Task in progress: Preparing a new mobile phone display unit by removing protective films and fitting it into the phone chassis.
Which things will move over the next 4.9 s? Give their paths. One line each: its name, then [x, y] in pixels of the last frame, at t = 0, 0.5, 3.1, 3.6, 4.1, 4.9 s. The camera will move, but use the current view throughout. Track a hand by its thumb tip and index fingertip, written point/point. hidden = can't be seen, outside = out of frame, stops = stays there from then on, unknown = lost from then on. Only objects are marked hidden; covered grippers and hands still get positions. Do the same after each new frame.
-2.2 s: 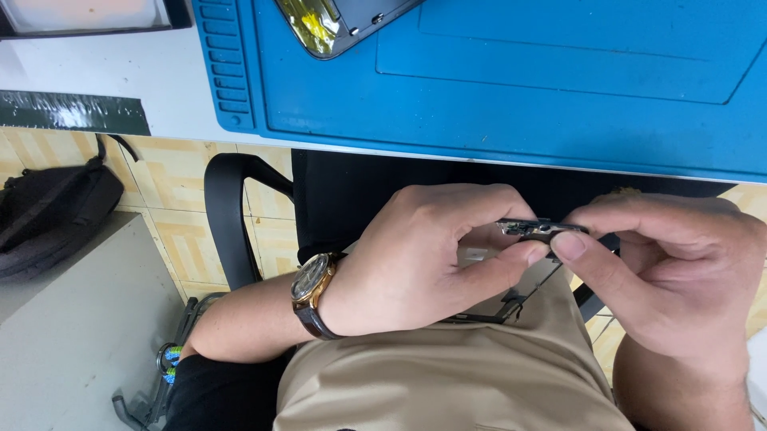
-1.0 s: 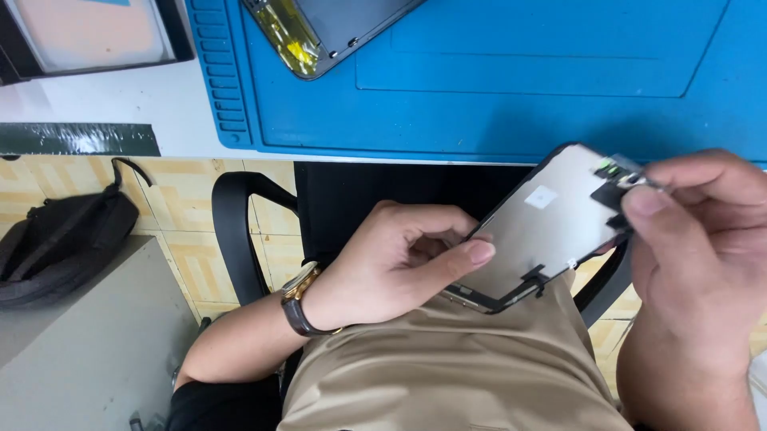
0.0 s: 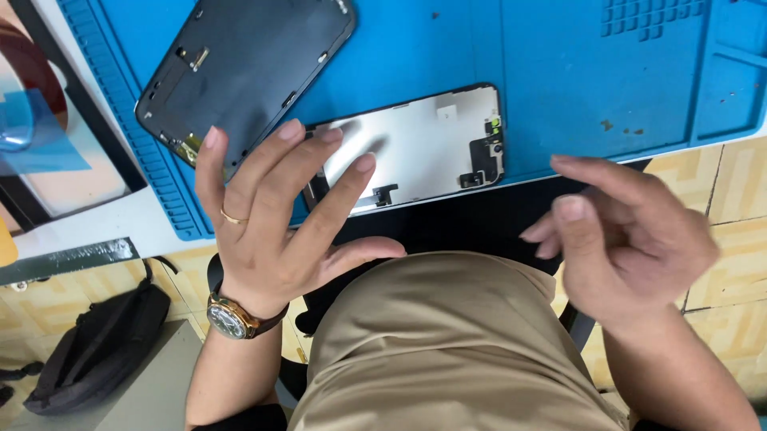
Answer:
small metal bracket: hidden hidden hidden hidden [589, 146] [507, 153]
left hand: [411, 255]/[369, 161] [395, 260]/[361, 181] [360, 222]/[350, 176] [424, 169]/[429, 135] [467, 158]/[461, 106] [455, 158]/[447, 111]
right hand: [574, 195]/[573, 159] outside unknown

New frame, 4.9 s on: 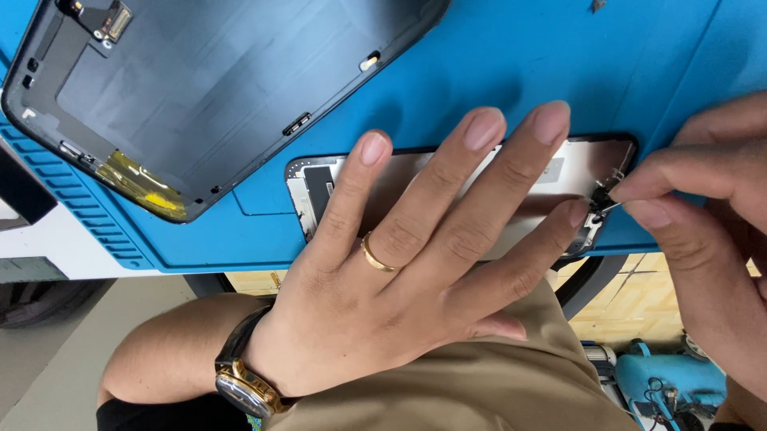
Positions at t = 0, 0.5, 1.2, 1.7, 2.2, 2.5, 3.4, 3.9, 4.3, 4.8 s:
small metal bracket: [611, 207] [612, 210] [624, 192] [626, 188] [626, 190] [628, 191] [627, 191] [622, 179] [621, 184] [605, 180]
left hand: [572, 253]/[584, 179] [570, 240]/[579, 175] [578, 242]/[585, 182] [576, 243]/[588, 182] [584, 241]/[597, 181] [589, 240]/[603, 179] [566, 252]/[582, 193] [573, 245]/[595, 182] [568, 255]/[590, 191] [580, 252]/[608, 186]
right hand: [643, 197]/[621, 176] [635, 203]/[611, 182] [656, 163]/[640, 164] [650, 165]/[644, 152] [651, 167]/[645, 154] [651, 165]/[645, 157] [650, 159]/[639, 173] [645, 188]/[629, 153] [621, 149]/[625, 139] [625, 163]/[649, 144]

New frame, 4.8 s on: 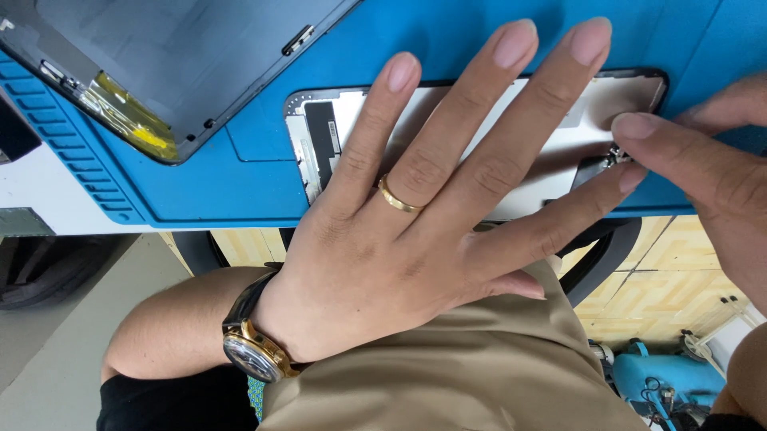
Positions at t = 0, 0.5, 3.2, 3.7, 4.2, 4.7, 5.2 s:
silver screwdriver with yellow tape: hidden hidden hidden hidden outside [722, 241] [716, 248]
left hand: [589, 212]/[623, 140] [606, 225]/[653, 135] [607, 229]/[737, 136] [615, 233]/[706, 99] [631, 210]/[698, 118] [595, 192]/[616, 128] [593, 187]/[608, 115]
right hand: [635, 138]/[661, 118] [683, 196]/[620, 155] unknown

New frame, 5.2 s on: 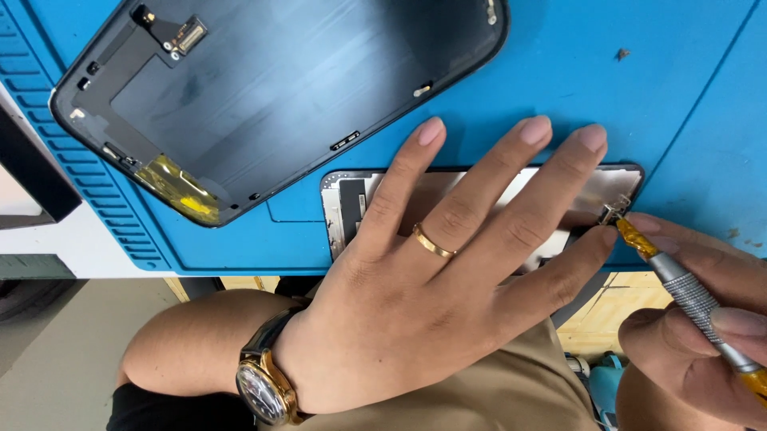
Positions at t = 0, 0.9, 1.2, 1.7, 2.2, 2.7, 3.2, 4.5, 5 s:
silver screwdriver with yellow tape: [692, 297] [669, 315] [663, 314] [652, 313] [646, 309] [646, 311] [638, 311] [623, 307] [626, 306]
left hand: [603, 265]/[615, 211] [611, 261]/[613, 219] [608, 258]/[614, 216] [604, 262]/[605, 220] [602, 262]/[600, 227] [600, 266]/[606, 217] [602, 271]/[612, 211] [596, 264]/[612, 198] [594, 268]/[610, 204]
right hand: [684, 284]/[644, 259] [656, 325]/[641, 232] [656, 332]/[649, 247] [643, 345]/[644, 277] [632, 347]/[624, 315] [628, 333]/[642, 251] [617, 335]/[644, 257] [613, 302]/[588, 323] [604, 333]/[584, 316]

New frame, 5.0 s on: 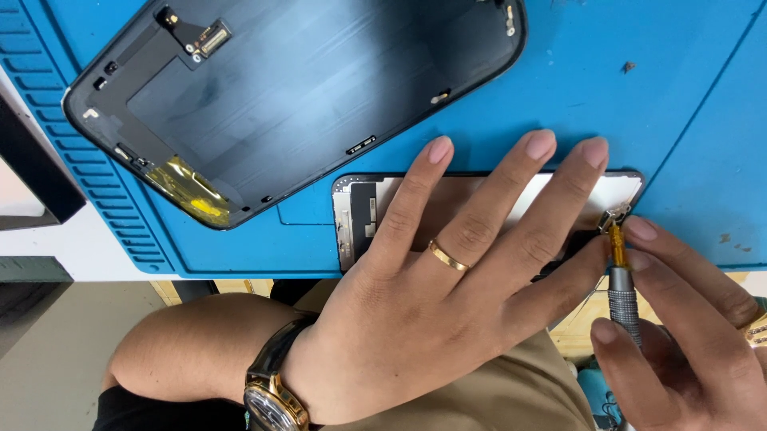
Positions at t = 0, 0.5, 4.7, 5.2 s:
silver screwdriver with yellow tape: [623, 309] [647, 308] hidden outside
left hand: [595, 272]/[612, 209] [605, 273]/[609, 211] [637, 390]/[632, 300] [525, 351]/[524, 301]
right hand: [601, 336]/[583, 319] [635, 344]/[633, 257] unknown

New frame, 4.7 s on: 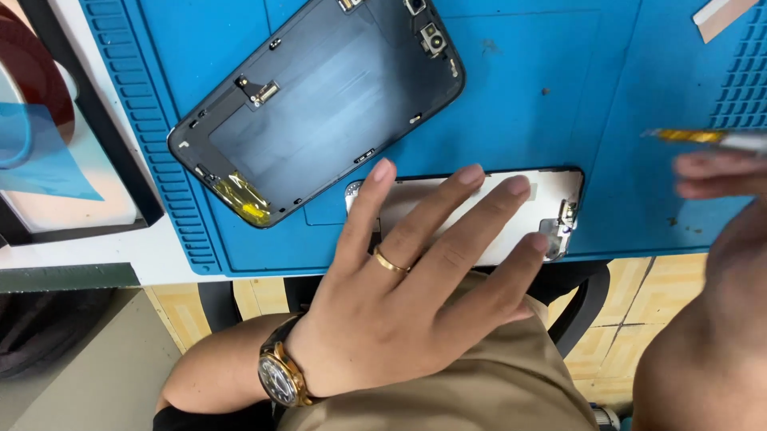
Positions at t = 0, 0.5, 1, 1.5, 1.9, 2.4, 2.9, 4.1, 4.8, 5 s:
silver screwdriver with yellow tape: hidden [687, 146] [692, 178] [688, 181] [690, 181] [699, 215] [658, 258] [656, 254] [663, 276] [670, 261]
left hand: [550, 306]/[538, 240] [462, 279]/[464, 249] [446, 252]/[459, 243] [446, 243]/[459, 239] [442, 240]/[457, 240] [446, 238]/[460, 236] [463, 250]/[457, 217] stops

